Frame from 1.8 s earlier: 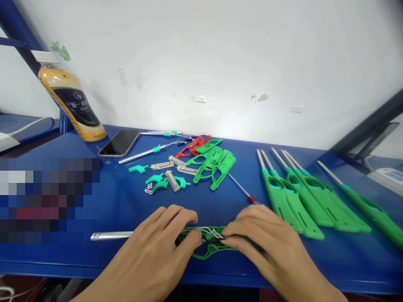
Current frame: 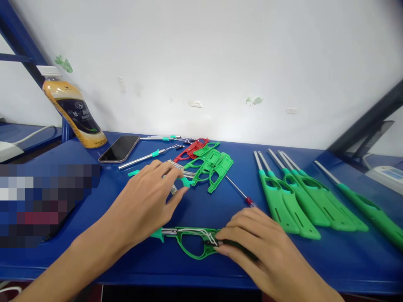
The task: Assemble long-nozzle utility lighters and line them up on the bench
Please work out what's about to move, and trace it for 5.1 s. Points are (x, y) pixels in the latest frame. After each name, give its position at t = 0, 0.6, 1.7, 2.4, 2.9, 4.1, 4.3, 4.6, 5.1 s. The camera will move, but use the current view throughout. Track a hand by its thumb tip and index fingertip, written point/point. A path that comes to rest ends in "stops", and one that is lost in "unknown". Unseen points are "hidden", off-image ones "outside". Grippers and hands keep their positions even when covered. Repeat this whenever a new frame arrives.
open green lighter body with metal nozzle: (198, 239) (205, 240) (205, 239) (205, 239) (206, 236) stops
teal plastic trigger: (186, 182) (196, 241) (199, 244) (205, 246) (207, 244) (208, 242) stops
left hand: (183, 186)/(182, 180) (186, 245)/(192, 238) (163, 241)/(191, 239) (174, 235)/(198, 237) (178, 240)/(200, 233) (183, 244)/(202, 235) (184, 246)/(203, 238) (180, 246)/(203, 235) (182, 246)/(205, 233)
right hand: (218, 246)/(217, 243) (220, 247)/(217, 246) (221, 249)/(217, 247) (225, 249)/(223, 252) (225, 246)/(220, 250) (226, 230)/(216, 230) (216, 231)/(212, 233) (220, 224)/(215, 235) (225, 214)/(214, 211)

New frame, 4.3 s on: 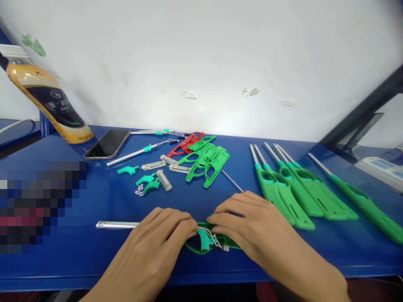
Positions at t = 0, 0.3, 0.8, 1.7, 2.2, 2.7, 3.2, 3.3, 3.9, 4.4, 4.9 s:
teal plastic trigger: (205, 240) (204, 239) (205, 237) (206, 235) (206, 235) (207, 233) stops
left hand: (179, 244)/(199, 235) (175, 245)/(198, 232) (177, 245)/(201, 230) (181, 236)/(200, 231) (181, 241)/(200, 230) (177, 233)/(199, 228) (181, 234)/(201, 229) (181, 236)/(200, 229) (181, 228)/(203, 229) (175, 226)/(199, 227) (163, 228)/(196, 227)
right hand: (212, 227)/(208, 229) (216, 220)/(211, 231) (222, 209)/(210, 207) (232, 230)/(218, 230) (216, 217)/(212, 226) (219, 213)/(206, 217) (227, 239)/(223, 237) (228, 234)/(223, 238) (222, 238)/(218, 236) (222, 235)/(219, 236) (221, 238)/(217, 236)

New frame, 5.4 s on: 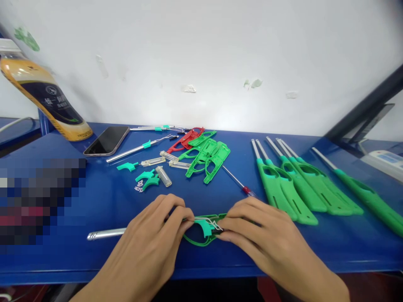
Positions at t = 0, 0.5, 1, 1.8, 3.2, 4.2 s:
open green lighter body with metal nozzle: (203, 228) (207, 228) (209, 229) stops
left hand: (188, 219)/(193, 225) (182, 230)/(208, 228) (195, 225)/(208, 229) (197, 226)/(207, 231) (187, 229)/(209, 228) (196, 229)/(204, 236)
right hand: (221, 234)/(218, 232) (221, 234)/(221, 233) (225, 230)/(219, 233) (223, 225)/(220, 231) (218, 231)/(217, 237) (226, 221)/(220, 226)

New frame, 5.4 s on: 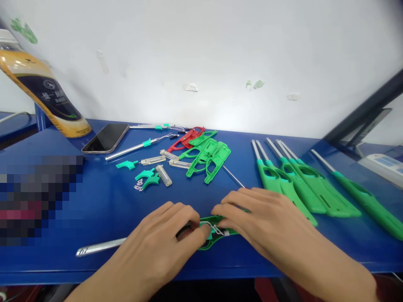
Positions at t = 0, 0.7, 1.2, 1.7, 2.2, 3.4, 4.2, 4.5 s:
open green lighter body with metal nozzle: (212, 231) (210, 233) (210, 233) (211, 231) (211, 229) (203, 228) stops
teal plastic trigger: (210, 233) (209, 235) (209, 235) (210, 233) (210, 232) (205, 227) stops
left hand: (193, 227)/(205, 234) (194, 227)/(206, 233) (194, 225)/(206, 233) (201, 231)/(206, 236) (200, 227)/(202, 237) (164, 227)/(183, 217) (156, 225)/(186, 226) (159, 226)/(182, 224)
right hand: (224, 214)/(215, 219) (223, 219)/(222, 231) (222, 222)/(217, 222) (221, 216)/(218, 211) (232, 228)/(223, 236) (237, 235)/(222, 233) stops

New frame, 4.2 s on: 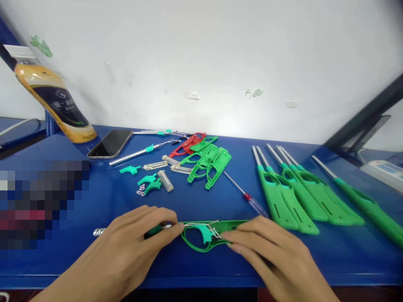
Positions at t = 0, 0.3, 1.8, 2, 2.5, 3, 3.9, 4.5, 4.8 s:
green lighter shell half: (203, 163) (203, 163) hidden (203, 166) (199, 143) (196, 160) (217, 197) (204, 208) (199, 204)
left hand: (158, 230)/(187, 232) (161, 232)/(183, 230) (170, 227)/(187, 225) (169, 228)/(187, 225) (168, 230)/(187, 218) (169, 229)/(188, 220) (153, 215)/(161, 189) (164, 211)/(177, 210) (166, 219)/(184, 213)

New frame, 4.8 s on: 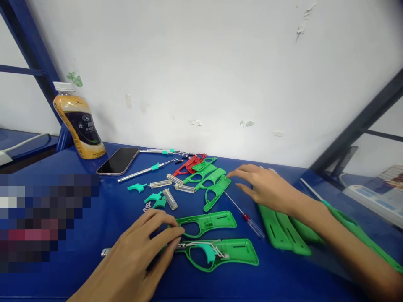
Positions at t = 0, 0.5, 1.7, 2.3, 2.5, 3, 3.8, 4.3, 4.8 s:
open green lighter body with metal nozzle: (205, 253) (206, 251) (207, 261) (207, 258) (205, 254) stops
green lighter shell half: (217, 191) (218, 181) (221, 245) (229, 251) (232, 231) hidden hidden (235, 191) (235, 191)
clear lighter fuel tank: (170, 199) (170, 199) (170, 199) (170, 199) (170, 199) (170, 199) hidden hidden (210, 263)
small metal valve lever: hidden hidden hidden hidden hidden hidden (147, 208) (166, 226) (197, 256)
left hand: (175, 236)/(191, 230) (173, 238)/(193, 232) (166, 256)/(176, 229) (157, 251)/(188, 237) (173, 245)/(187, 221) unknown
right hand: (237, 184)/(227, 179) (230, 183)/(228, 179) (243, 207)/(245, 263) (251, 263)/(241, 234) (248, 238)/(243, 216) (207, 196)/(207, 191) (197, 188)/(187, 175) unknown

